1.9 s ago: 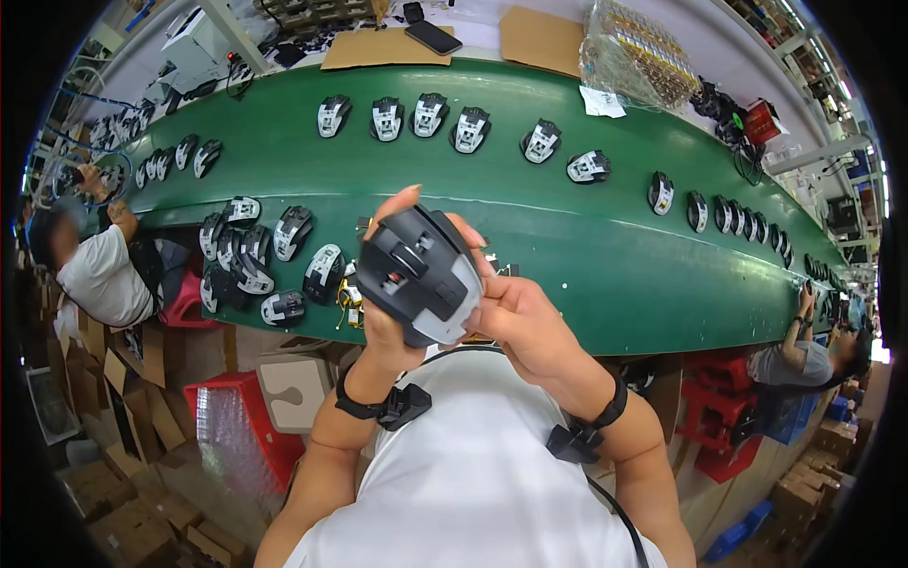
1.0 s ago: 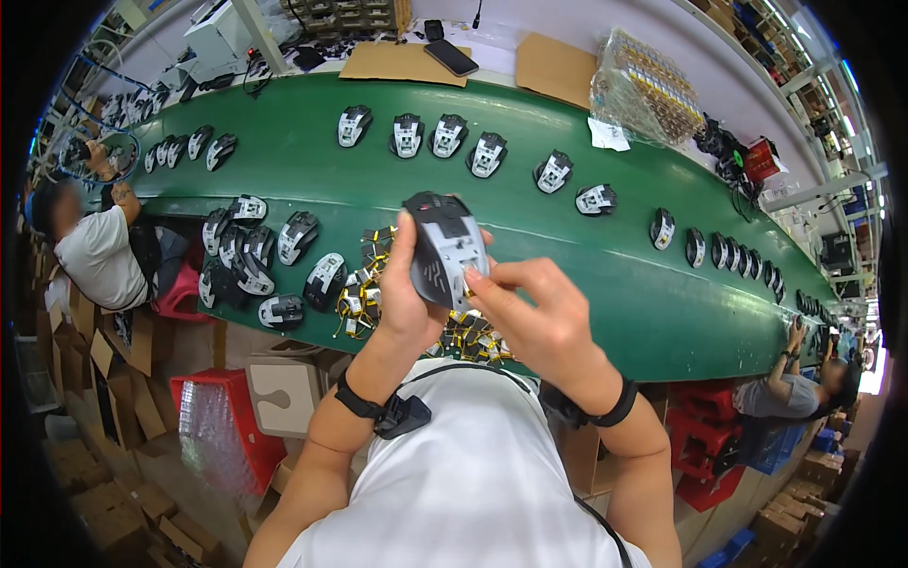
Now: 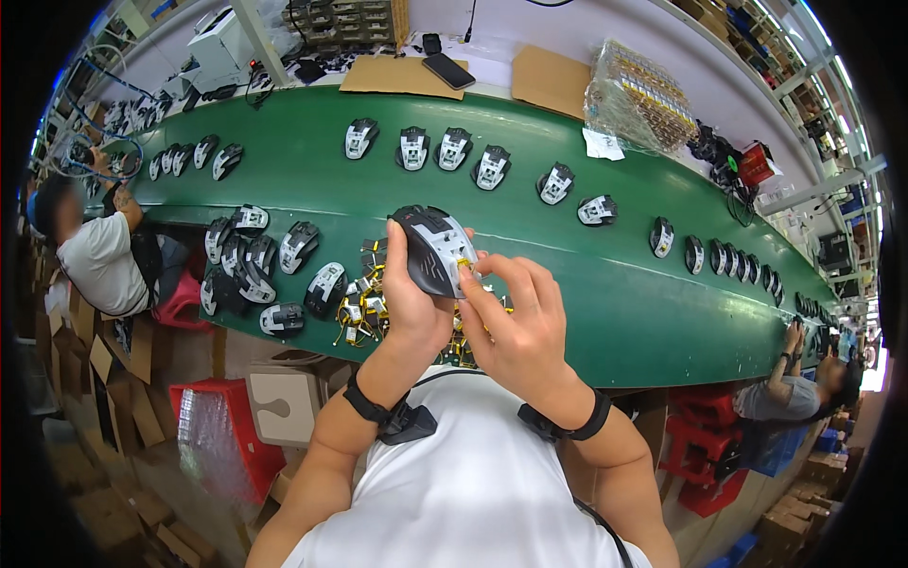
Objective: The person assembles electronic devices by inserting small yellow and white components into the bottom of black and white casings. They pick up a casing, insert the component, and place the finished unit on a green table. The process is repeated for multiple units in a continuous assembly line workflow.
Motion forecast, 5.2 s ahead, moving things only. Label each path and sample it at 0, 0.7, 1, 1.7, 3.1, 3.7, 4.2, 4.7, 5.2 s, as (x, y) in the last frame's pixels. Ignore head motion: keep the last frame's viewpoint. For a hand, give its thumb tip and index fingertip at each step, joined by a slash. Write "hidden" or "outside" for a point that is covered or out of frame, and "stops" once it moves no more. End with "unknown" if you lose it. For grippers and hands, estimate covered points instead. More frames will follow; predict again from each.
black and white mouse casing: (434, 251) (457, 253) (461, 257) (472, 272) (638, 252) stops
black and white mouse casing: (596, 210) (596, 210) (596, 210) (596, 210) (439, 271) (371, 270) (392, 281) (398, 304) (395, 322)
small silver and yellow wired battery: (464, 270) (482, 267) (487, 273) (489, 294) hidden hidden hidden hidden hidden
small silver and yellow wired battery: hidden hidden hidden hidden hidden (459, 266) (460, 302) (463, 323) (466, 345)
left hand: (385, 223)/(444, 216) (421, 209)/(479, 203) (425, 211)/(479, 206) (437, 223)/(492, 227) (429, 256)/(449, 260) (380, 277)/(391, 246) (368, 258)/(435, 241) (373, 245)/(439, 252) (375, 254)/(441, 267)
right hand: (472, 302)/(470, 280) (493, 291)/(501, 271) (493, 289)/(501, 277) (511, 316)/(513, 288) (457, 277)/(460, 253) (456, 257)/(456, 260) (463, 292)/(468, 282) (465, 338)/(463, 331) (457, 340)/(451, 338)

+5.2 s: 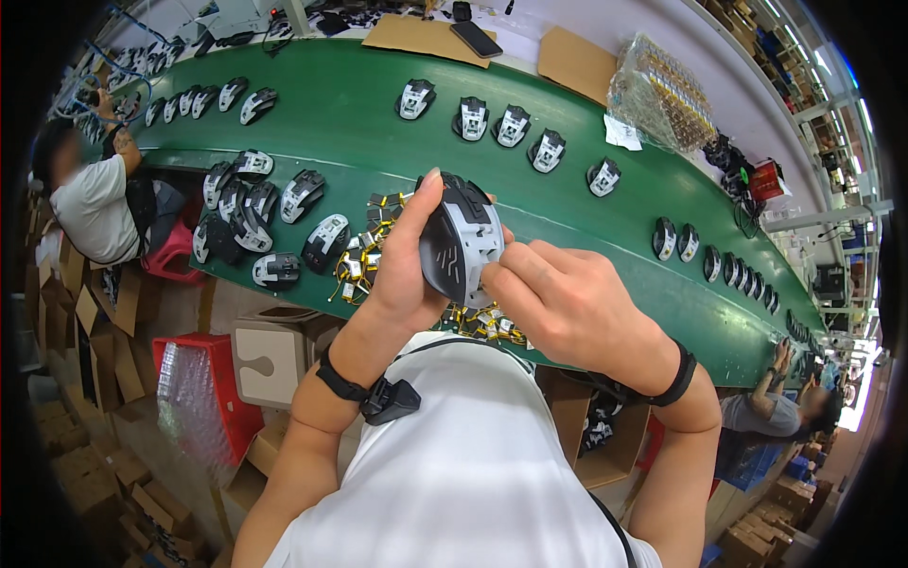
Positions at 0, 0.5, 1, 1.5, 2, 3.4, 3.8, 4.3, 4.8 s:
black and white mouse casing: (461, 240) (450, 240) (433, 239) (439, 235) (441, 234) (435, 234) (448, 232) (607, 207) (623, 219)
small silver and yellow wired battery: (513, 294) (516, 319) (570, 266) (473, 256) (474, 259) (460, 262) (468, 265) (575, 239) (620, 228)
left hand: (422, 173)/(495, 200) (406, 180)/(472, 189) (365, 203)/(461, 169) (387, 186)/(465, 187) (388, 186)/(466, 189) (392, 182)/(468, 190) (403, 181)/(475, 188) (474, 216)/(494, 185) (304, 551)/outside
right hand: (507, 284)/(505, 279) (495, 299)/(484, 286) (564, 279)/(568, 246) (471, 290)/(475, 246) (467, 288)/(477, 264) (480, 304)/(469, 282) (488, 295)/(478, 266) (597, 213)/(615, 211) (579, 185)/(606, 181)

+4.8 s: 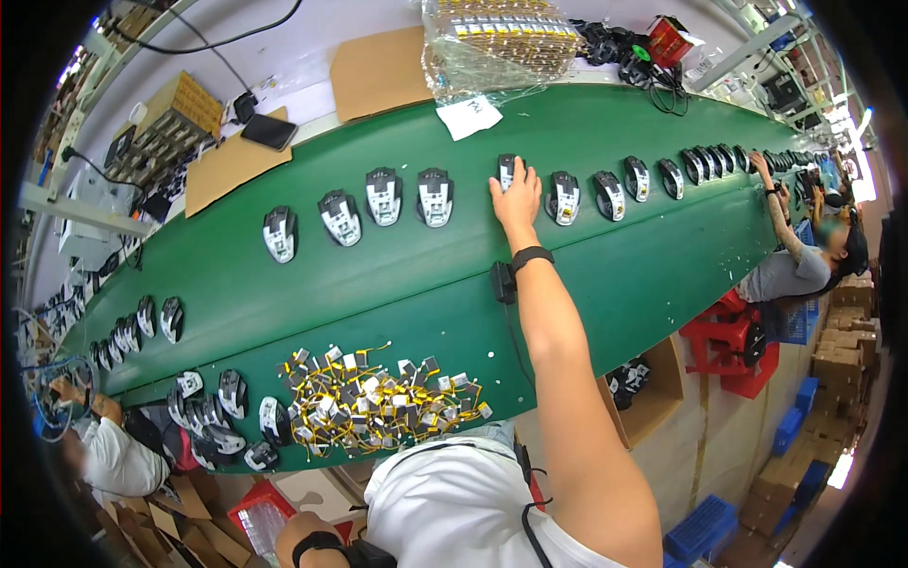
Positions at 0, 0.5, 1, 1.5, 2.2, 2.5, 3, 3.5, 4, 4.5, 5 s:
black and white mouse casing: (508, 173) (405, 362) (307, 456) (300, 448) (301, 447) (287, 449) (295, 520) (293, 484) (304, 485) (301, 476) (275, 494)
small silver and yellow wired battery: hidden hidden hidden hidden (369, 331) (330, 373) (380, 479) (340, 530) (345, 523) (350, 516) (355, 509)
right hand: (493, 186)/(519, 161) (415, 389)/(411, 334) (381, 336)/(396, 331) (375, 326)/(386, 321) (361, 321)/(372, 316) (329, 362)/(328, 356) (338, 470)/(338, 463) (341, 514)/(329, 522) (353, 517)/(330, 521) (345, 505)/(330, 509) (342, 508)/(326, 499)

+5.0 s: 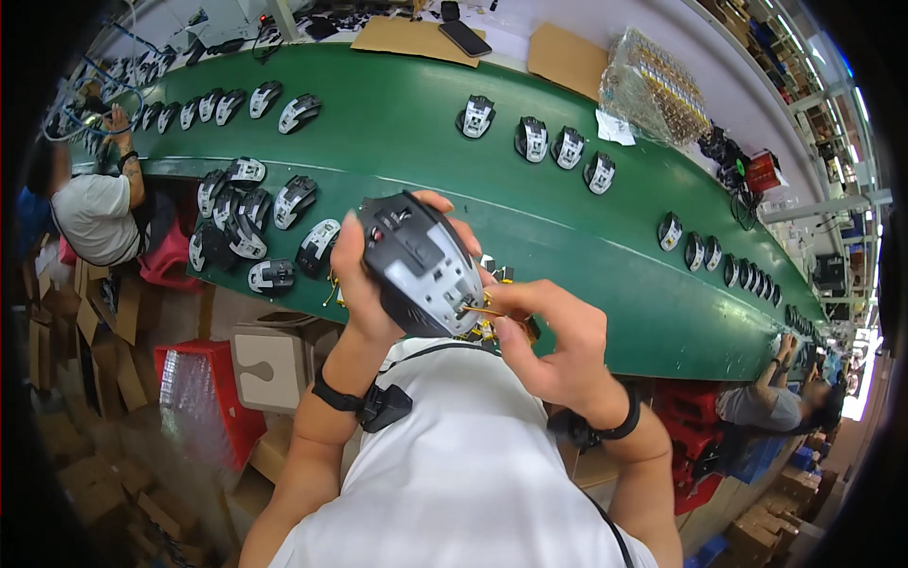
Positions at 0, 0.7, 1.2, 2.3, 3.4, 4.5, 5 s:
black and white mouse casing: (421, 266) (400, 283) (395, 236) (372, 227) (351, 207) (332, 200) (520, 186)
small silver and yellow wired battery: (522, 324) (527, 291) (531, 270) (437, 304) (435, 246) (428, 270) (533, 238)
left hand: (337, 213)/(451, 206) (335, 329)/(430, 220) (312, 201)/(418, 180) (333, 161)/(431, 188) (301, 165)/(384, 166) (296, 156)/(385, 160) (393, 200)/(394, 176)
right hand: (493, 323)/(491, 300) (457, 317)/(450, 307) (509, 264)/(516, 228) (419, 305)/(410, 287) (412, 263)/(397, 226) (422, 272)/(402, 245) (512, 208)/(536, 188)

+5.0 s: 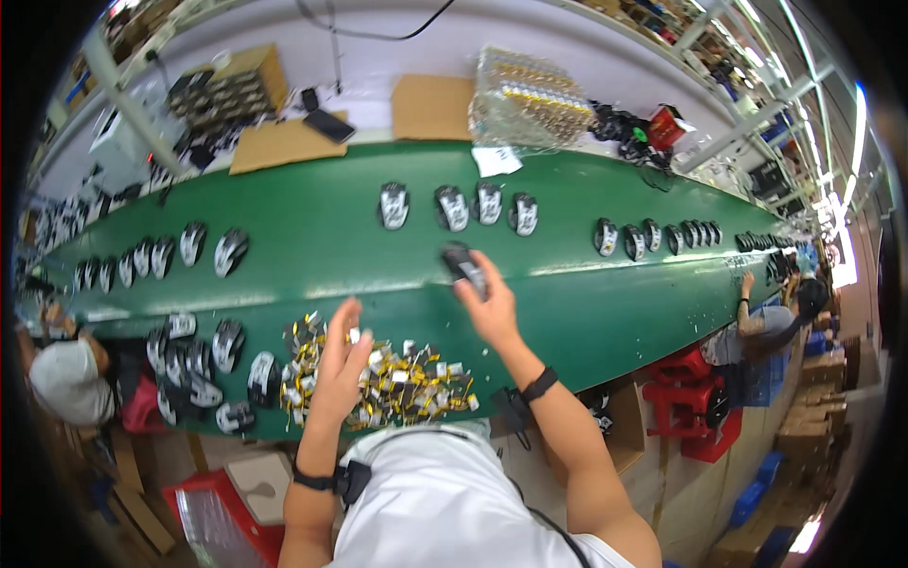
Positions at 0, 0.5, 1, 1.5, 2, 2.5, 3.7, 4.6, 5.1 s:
black and white mouse casing: (464, 270) (566, 246) stops
black and white mouse casing: (524, 214) (521, 214) (352, 355) (310, 384) (352, 415) (347, 427) (322, 400) (328, 427) (331, 421)
small silver and yellow wired battery: (488, 309) (566, 253) stops
small silver and yellow wired battery: hidden hidden hidden (387, 343) (380, 368) (380, 380) (417, 413) (403, 425) (400, 437)
left hand: (360, 335)/(350, 307) (324, 350)/(327, 342) (348, 347)/(359, 341) (301, 370)/(321, 357) (353, 430)/(373, 371) (353, 446)/(364, 380) (279, 384)/(332, 352) (282, 423)/(339, 373) (262, 404)/(320, 366)
right hand: (463, 290)/(477, 260) (507, 221)/(530, 201) (368, 369)/(362, 330) (382, 341)/(380, 333) (386, 352)/(385, 315) (374, 366)/(366, 357) (380, 405)/(383, 403) (384, 395)/(386, 387) (383, 452)/(372, 456)

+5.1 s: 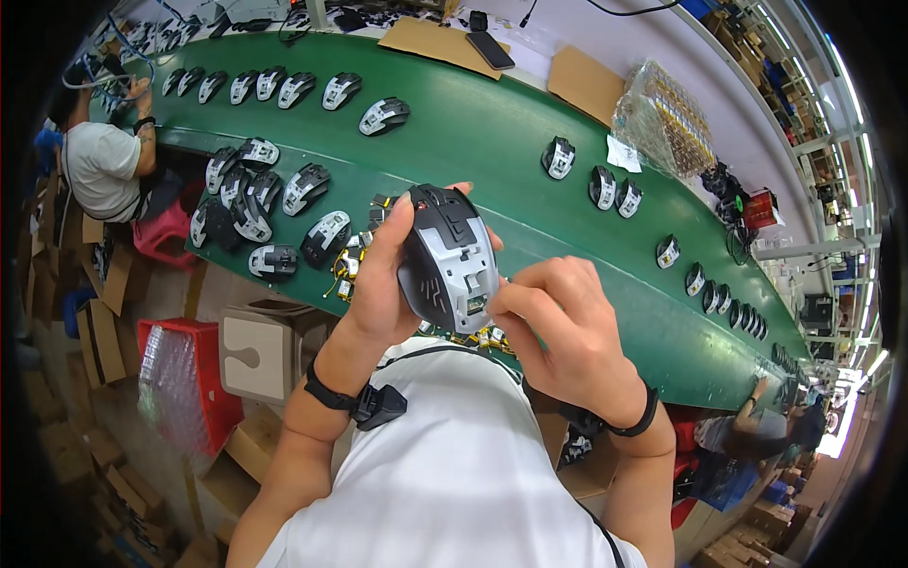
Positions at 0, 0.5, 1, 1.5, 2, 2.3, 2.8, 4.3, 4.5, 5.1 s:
black and white mouse casing: (448, 258) (448, 258) (445, 256) (428, 245) (411, 273) (412, 287) (413, 249) (412, 251) (398, 243) (406, 247)
small silver and yellow wired battery: (523, 308) (515, 320) (506, 333) hidden hidden hidden (515, 273) (428, 274) (416, 264) (428, 281)
left hand: (389, 193)/(475, 193) (400, 194)/(470, 196) (402, 194)/(469, 201) (379, 235)/(448, 165) (370, 304)/(433, 188) (381, 326)/(424, 202) (362, 213)/(433, 188) (371, 200)/(434, 205) (357, 200)/(418, 200) (360, 204)/(428, 193)
right hand: (505, 313)/(506, 305) (507, 311)/(497, 292) (491, 321)/(478, 304) (481, 310)/(484, 277) (457, 316)/(454, 315) (447, 311)/(439, 308) (504, 283)/(505, 245) (438, 300)/(442, 291) (434, 305)/(420, 284) (440, 297)/(460, 248)

